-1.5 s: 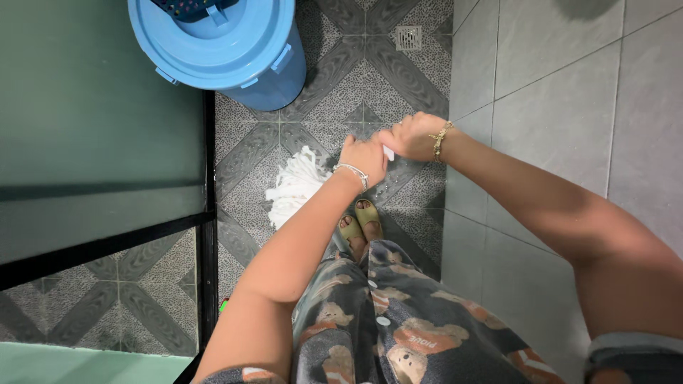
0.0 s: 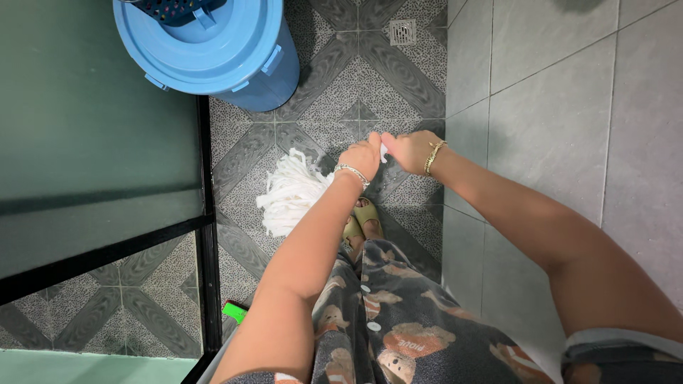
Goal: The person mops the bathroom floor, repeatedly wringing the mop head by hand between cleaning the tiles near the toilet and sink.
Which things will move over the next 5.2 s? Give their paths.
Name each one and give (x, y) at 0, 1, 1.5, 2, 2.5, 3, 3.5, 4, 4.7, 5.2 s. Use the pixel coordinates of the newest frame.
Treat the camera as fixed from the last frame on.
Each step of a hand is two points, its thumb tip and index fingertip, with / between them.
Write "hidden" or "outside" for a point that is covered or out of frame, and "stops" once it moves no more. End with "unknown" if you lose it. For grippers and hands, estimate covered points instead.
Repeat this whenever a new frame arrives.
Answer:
white string mop with grey handle: (296, 192) (326, 206) (325, 198) (306, 190) (327, 196) (303, 192) (335, 201) (296, 200) (298, 197) (293, 203)
left hand: (371, 150)/(369, 145) (336, 175)/(345, 153) (340, 190)/(342, 161) (363, 189)/(357, 174) (348, 170)/(349, 161) (369, 176)/(368, 167) (370, 186)/(385, 163) (369, 180)/(376, 168) (375, 190)/(379, 177) (373, 211)/(375, 184)
right hand: (391, 152)/(392, 144) (349, 177)/(339, 113) (350, 165)/(345, 148) (370, 152)/(356, 142) (372, 163)/(368, 158) (391, 110)/(383, 103) (387, 165)/(375, 162) (414, 124)/(393, 137) (413, 185)/(394, 141) (391, 200)/(398, 198)

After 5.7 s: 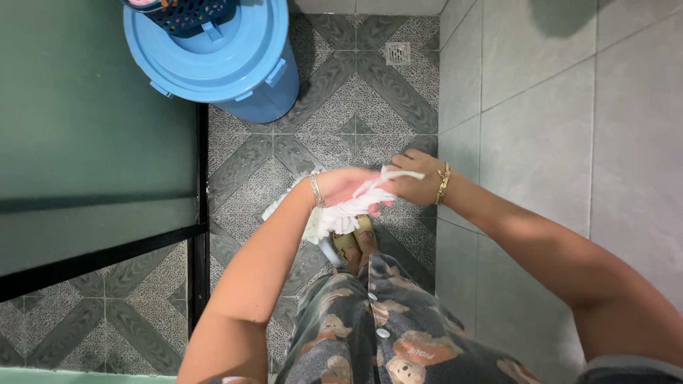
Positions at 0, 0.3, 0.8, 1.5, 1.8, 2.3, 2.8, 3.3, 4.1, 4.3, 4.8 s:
white string mop with grey handle: (336, 217) (298, 198) (292, 198) (301, 204) (299, 206) (298, 201) (302, 205) (292, 198) (298, 201) (293, 194) (289, 203)
left hand: (376, 174)/(392, 192) (384, 203)/(380, 192) (370, 206)/(376, 188) (377, 201)/(386, 193) (373, 203)/(381, 196) (387, 210)/(381, 203) (383, 204)/(384, 188) (378, 171)/(378, 167) (379, 202)/(377, 190) (383, 209)/(383, 172) (387, 181)/(383, 165)
right hand: (391, 186)/(386, 185) (418, 174)/(394, 145) (390, 204)/(391, 200) (411, 152)/(383, 156) (388, 214)/(396, 217) (409, 189)/(389, 179) (391, 206)/(401, 218) (388, 161)/(389, 153) (387, 189)/(393, 203) (389, 202)/(401, 207) (391, 176)/(385, 161)

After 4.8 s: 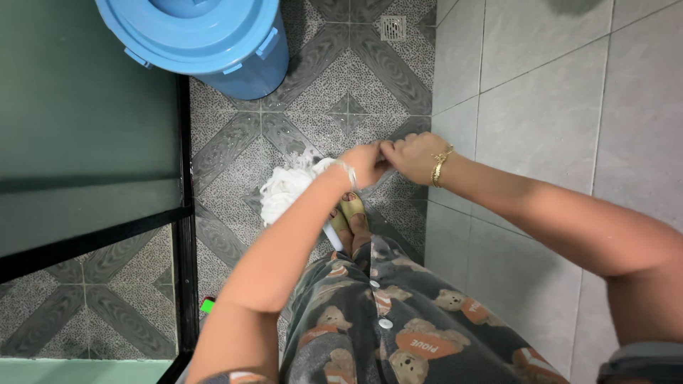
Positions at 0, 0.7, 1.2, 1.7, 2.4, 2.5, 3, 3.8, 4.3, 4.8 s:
white string mop with grey handle: (290, 188) (295, 190) (282, 181) (320, 173) (312, 161) (318, 162) (316, 153) (312, 151) (310, 153) (317, 112)
left hand: (393, 166)/(388, 149) (377, 152)/(368, 142) (335, 175)/(335, 152) (322, 200)/(299, 155) (325, 186)/(319, 178) (330, 181)/(317, 166) (306, 172)/(302, 152) (297, 158)/(281, 144) (273, 90)/(255, 96) (297, 203)/(295, 202)
right hand: (397, 161)/(390, 145) (381, 151)/(387, 145) (385, 153)/(376, 178) (332, 177)/(321, 183) (341, 115)/(342, 119) (346, 142)/(339, 159) (336, 139)/(324, 130) (365, 88)/(361, 91) (323, 191)/(323, 188) (319, 138)/(319, 139)

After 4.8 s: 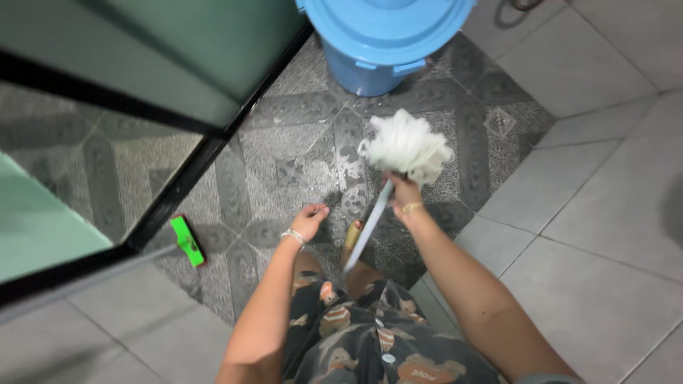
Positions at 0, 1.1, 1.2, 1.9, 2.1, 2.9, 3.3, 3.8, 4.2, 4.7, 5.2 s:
white string mop with grey handle: (403, 151) outside outside (287, 38) (284, 112) (128, 216) (48, 210) outside outside outside outside
left hand: (327, 209)/(324, 206) (250, 217)/(276, 204) (243, 215)/(262, 205) (184, 249)/(206, 236) (139, 264)/(166, 243) (181, 192)/(197, 203) (119, 176)/(115, 187) (60, 156)/(25, 150) (22, 156)/outside (35, 169)/(31, 160) outside
right hand: (389, 173)/(387, 174) (237, 4)/(245, 10) outside (253, 37)/(251, 46) (242, 92)/(252, 96) outside outside outside outside outside outside

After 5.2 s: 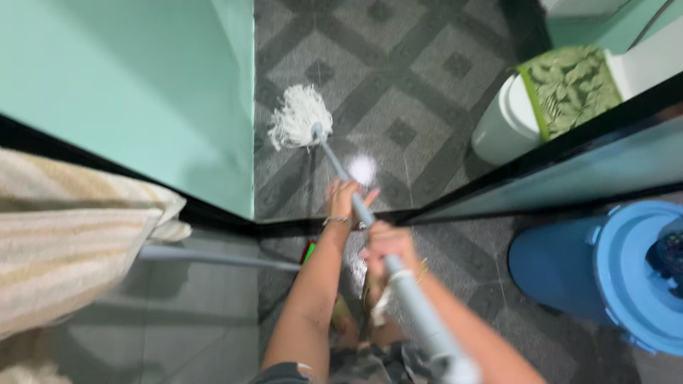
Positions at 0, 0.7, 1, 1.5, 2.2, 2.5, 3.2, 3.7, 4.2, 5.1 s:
white string mop with grey handle: (309, 124) (286, 181) (290, 196) (448, 181) (343, 154) (283, 181) (490, 146) (445, 116) (305, 94) (462, 62)
left hand: (374, 192)/(359, 197) (383, 218)/(379, 210) (399, 200)/(385, 212) (436, 193)/(426, 188) (316, 174)/(307, 174) (329, 160)/(328, 158) (440, 177)/(433, 170) (372, 158)/(372, 152) (316, 125)/(316, 121) (433, 126)/(432, 127)
right hand: (358, 252)/(379, 261) (451, 226)/(454, 240) (476, 204)/(474, 225) (373, 199)/(375, 189) (297, 196)/(307, 182) (337, 152)/(367, 161) (384, 186)/(380, 175) (297, 180)/(302, 164) (282, 133)/(306, 133) (362, 95)/(386, 95)

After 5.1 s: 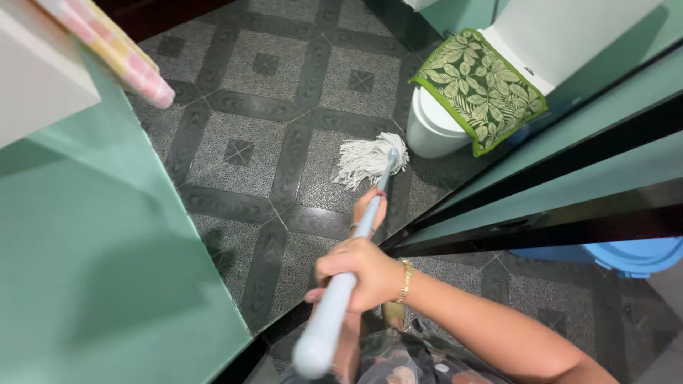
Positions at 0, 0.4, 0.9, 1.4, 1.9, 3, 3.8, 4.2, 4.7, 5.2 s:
white string mop with grey handle: (382, 157) (353, 147) (222, 191) (243, 170) (365, 93) (167, 163) (302, 71) (326, 55) (343, 60) (382, 56)
left hand: (380, 195)/(380, 194) (355, 200)/(354, 198) (242, 236)/(245, 231) (272, 197)/(276, 195) (375, 149)/(372, 148) (213, 221)/(211, 224) (337, 121)/(333, 122) (309, 145)/(316, 133) (317, 122)/(328, 120) (367, 138)/(368, 137)
right hand: (315, 305)/(338, 288) (307, 307)/(335, 279) (252, 273)/(275, 253) (252, 230)/(276, 216) (309, 202)/(307, 191) (219, 321)/(213, 301) (297, 169)/(310, 154) (281, 189)/(290, 178) (286, 163)/(287, 157) (335, 137)/(343, 131)

